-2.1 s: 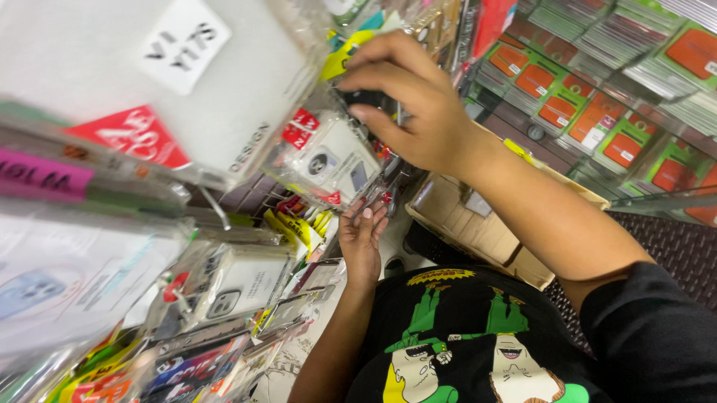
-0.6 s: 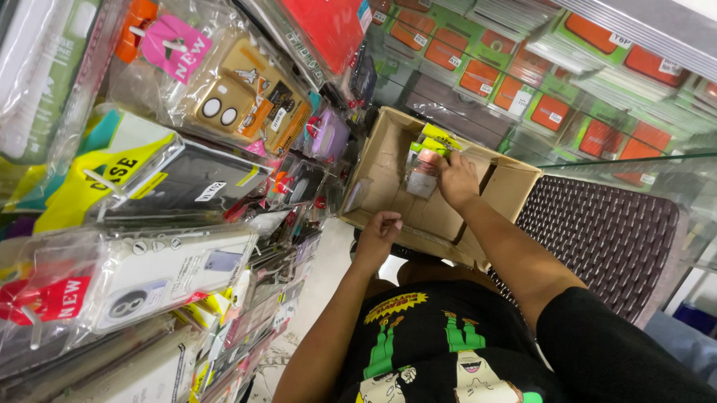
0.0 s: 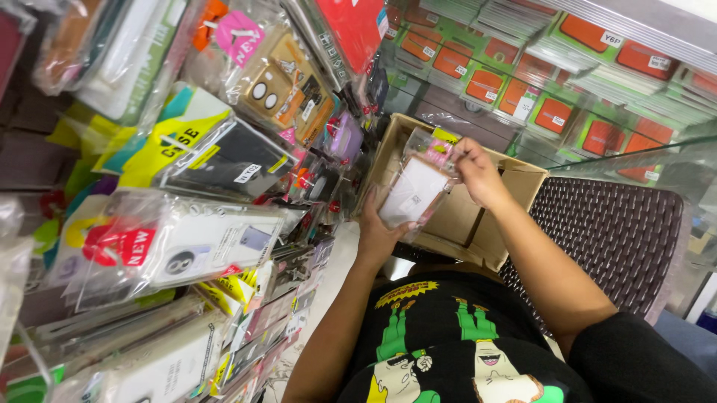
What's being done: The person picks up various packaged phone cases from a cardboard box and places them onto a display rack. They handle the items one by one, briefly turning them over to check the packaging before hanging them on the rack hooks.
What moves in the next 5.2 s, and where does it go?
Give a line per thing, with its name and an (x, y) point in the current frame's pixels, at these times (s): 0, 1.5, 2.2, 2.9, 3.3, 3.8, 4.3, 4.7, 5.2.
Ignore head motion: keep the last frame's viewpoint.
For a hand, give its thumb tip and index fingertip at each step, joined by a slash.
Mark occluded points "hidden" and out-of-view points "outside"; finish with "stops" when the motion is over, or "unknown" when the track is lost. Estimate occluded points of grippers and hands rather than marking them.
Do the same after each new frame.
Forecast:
brown phone case in clear packet: (414, 190) (249, 254) (259, 196) (226, 180) stops
purple-trimmed clear phone case in packet: (361, 202) (361, 202) (361, 202) (361, 202) (361, 202) (385, 193) (424, 174) (423, 172) (356, 183)
left hand: (411, 223)/(372, 185) (316, 254)/(310, 241) (315, 224)/(309, 208) (316, 221)/(320, 204) (348, 221)/(344, 208) (376, 201)/(373, 199) (406, 224)/(384, 180) (364, 204)/(368, 189) (365, 233)/(350, 202)
right hand: (456, 162)/(454, 157) (268, 153)/(267, 140) (255, 104)/(259, 97) (314, 134)/(312, 124) (395, 232)/(392, 226) (428, 216)/(427, 197) (439, 174)/(444, 165) (435, 172)/(444, 160) (373, 224)/(377, 190)

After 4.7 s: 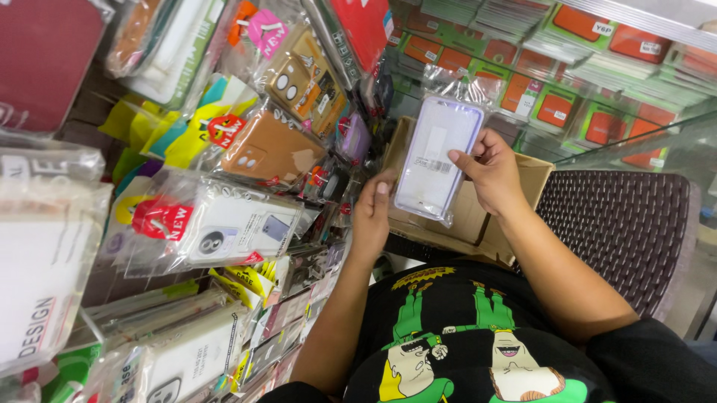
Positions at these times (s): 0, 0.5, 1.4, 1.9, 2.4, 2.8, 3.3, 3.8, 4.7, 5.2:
purple-trimmed clear phone case in packet: (439, 157) (373, 169) (260, 297) (209, 329) (217, 299) (214, 270) (208, 264) (189, 268) hidden hidden
green patterned phone case in peach-topped packet: (434, 182) (434, 182) (434, 182) (434, 182) (434, 182) (434, 182) (434, 182) (434, 182) (434, 182) (437, 162)
left hand: (387, 184)/(390, 172) (391, 208)/(376, 180) (307, 284)/(295, 267) (260, 302)/(252, 286) (229, 295)/(240, 270) (236, 268)/(231, 263) (217, 275)/(231, 253) (210, 261)/(210, 254) (368, 195)/(362, 188) (401, 195)/(402, 191)
right hand: (453, 153)/(461, 141) (400, 197)/(405, 162) (222, 284)/(220, 273) (137, 323)/(131, 311) (179, 266)/(183, 241) (183, 233)/(191, 213) (192, 211)/(198, 181) (163, 226)/(159, 190) (472, 159)/(465, 153) (461, 170)/(449, 156)

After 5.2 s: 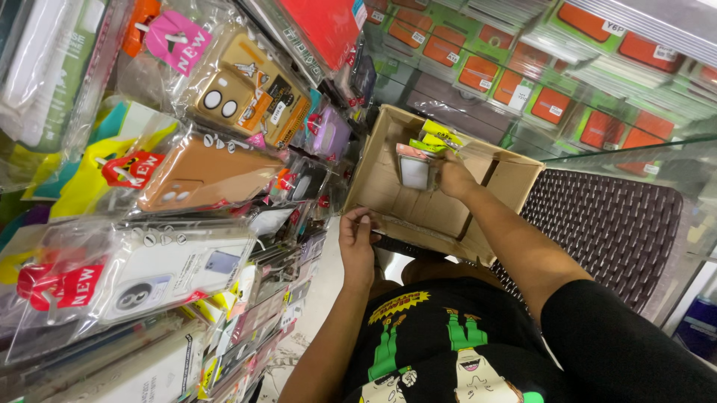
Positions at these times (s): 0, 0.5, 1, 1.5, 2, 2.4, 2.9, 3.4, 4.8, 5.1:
green patterned phone case in peach-topped packet: (414, 169) (421, 158) (376, 214) (231, 353) outside outside outside hidden hidden hidden
clear CASE pouch with lime green trim: hidden hidden hidden hidden outside outside outside outside (427, 164) (427, 158)
translucent phone case with dark green edge: hidden hidden hidden hidden outside outside outside outside (427, 167) (427, 160)
left hand: (366, 217)/(368, 211) (380, 207)/(357, 192) (320, 225)/(343, 207) (185, 402)/(164, 359) outside outside outside (148, 382)/(64, 373) (408, 227)/(407, 214) (406, 229)/(405, 212)
right hand: (441, 178)/(428, 161) (461, 147)/(446, 150) (436, 235)/(428, 196) (248, 352)/(224, 324) outside/(67, 373) outside outside (18, 389)/(7, 370) (455, 163)/(447, 152) (449, 165)/(434, 151)

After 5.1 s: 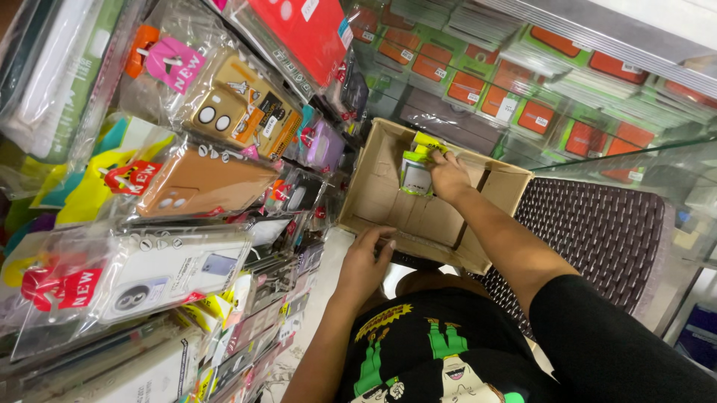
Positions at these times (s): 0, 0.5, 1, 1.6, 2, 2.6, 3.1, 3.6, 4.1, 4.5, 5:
clear CASE pouch with lime green trim: (417, 175) (415, 179) (386, 199) (360, 199) (354, 200) (355, 190) (361, 169) (365, 165) (391, 163) (375, 155) (387, 162)
translucent phone case with dark green edge: (417, 177) (415, 181) (386, 205) (384, 195) (395, 181) (378, 209) (439, 209) (430, 242) (433, 247) (415, 209) (389, 164)
left hand: (393, 244)/(392, 228) (387, 246)/(388, 230) (383, 228)/(367, 195) (357, 217)/(358, 212) (354, 216)/(353, 215) (356, 209)/(354, 213) (369, 189)/(366, 186) (382, 188)/(376, 181) (401, 193)/(397, 184) (395, 183)/(381, 166) (409, 202)/(393, 180)
right hand: (439, 181)/(424, 167) (431, 186)/(426, 182) (414, 191)/(407, 187) (412, 187)/(402, 178) (386, 204)/(378, 191) (391, 225)/(392, 197) (448, 222)/(455, 197) (441, 251)/(443, 226) (443, 246)/(451, 224) (450, 248)/(459, 214) (435, 215)/(447, 190)

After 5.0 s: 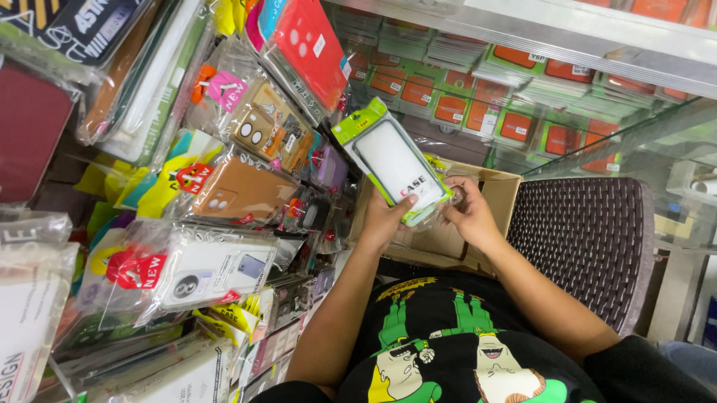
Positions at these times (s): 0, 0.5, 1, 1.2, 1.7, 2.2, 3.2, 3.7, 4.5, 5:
clear CASE pouch with lime green trim: (390, 162) (380, 175) (373, 154) (375, 147) (385, 168) (289, 240) (118, 348) (113, 339) (134, 325) (124, 292)
translucent phone case with dark green edge: (392, 163) (383, 175) (375, 157) (379, 155) (388, 170) (304, 231) (153, 309) (149, 290) hidden hidden
left hand: (413, 198)/(396, 181) (394, 211)/(371, 184) (384, 214)/(376, 221) (379, 216)/(369, 222) (371, 219)/(366, 205) (236, 296)/(228, 263) (232, 377)/(138, 387) (152, 374)/(120, 369) (169, 354)/(129, 338) (223, 325)/(169, 308)
right hand: (438, 208)/(446, 185) (423, 214)/(429, 206) (415, 204)/(435, 209) (410, 208)/(431, 212) (404, 232)/(402, 199) (338, 254)/(322, 227) (152, 300)/(163, 257) (190, 255)/(158, 245) (176, 216)/(153, 202) (172, 234)/(145, 219)

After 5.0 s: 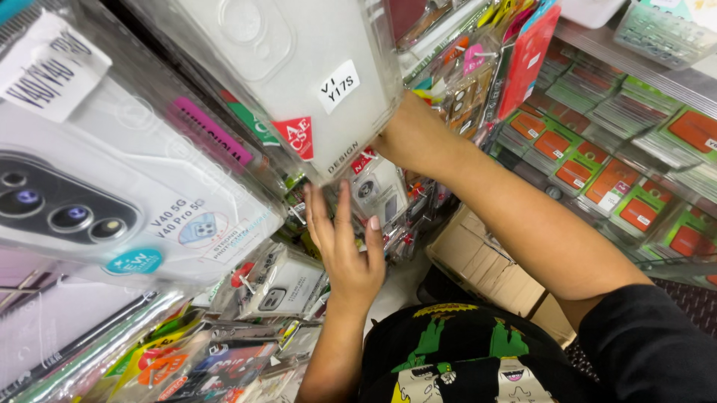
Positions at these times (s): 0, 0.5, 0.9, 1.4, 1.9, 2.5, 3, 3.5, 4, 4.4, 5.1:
clear CASE pouch with lime green trim: (358, 148) (378, 113) (395, 82) (395, 82) (395, 82) (395, 82) (395, 82) (395, 82) hidden hidden hidden
black phone case in yellow-topped CASE packet: hidden hidden (493, 216) (493, 216) (498, 218) (530, 200) (515, 181) (502, 179) (446, 206) (365, 249) (371, 255)
left hand: (372, 222)/(345, 188) (365, 235)/(337, 202) (493, 208)/(497, 193) (509, 233)/(511, 224) (503, 232)/(503, 222) (532, 218)/(504, 192) (487, 195)/(475, 194) (456, 191)/(459, 198) (417, 230)/(433, 212) (400, 307)/(398, 263) (388, 285)/(383, 257)
right hand: (360, 137)/(350, 116) (402, 142)/(396, 128) (561, 196)/(563, 183) (535, 217)/(537, 205) (527, 219)/(527, 211) (594, 188)/(592, 186) (582, 181)/(587, 166) (486, 237)/(498, 202) (461, 217)/(458, 193) (393, 264)/(384, 244) (367, 266)/(366, 237)

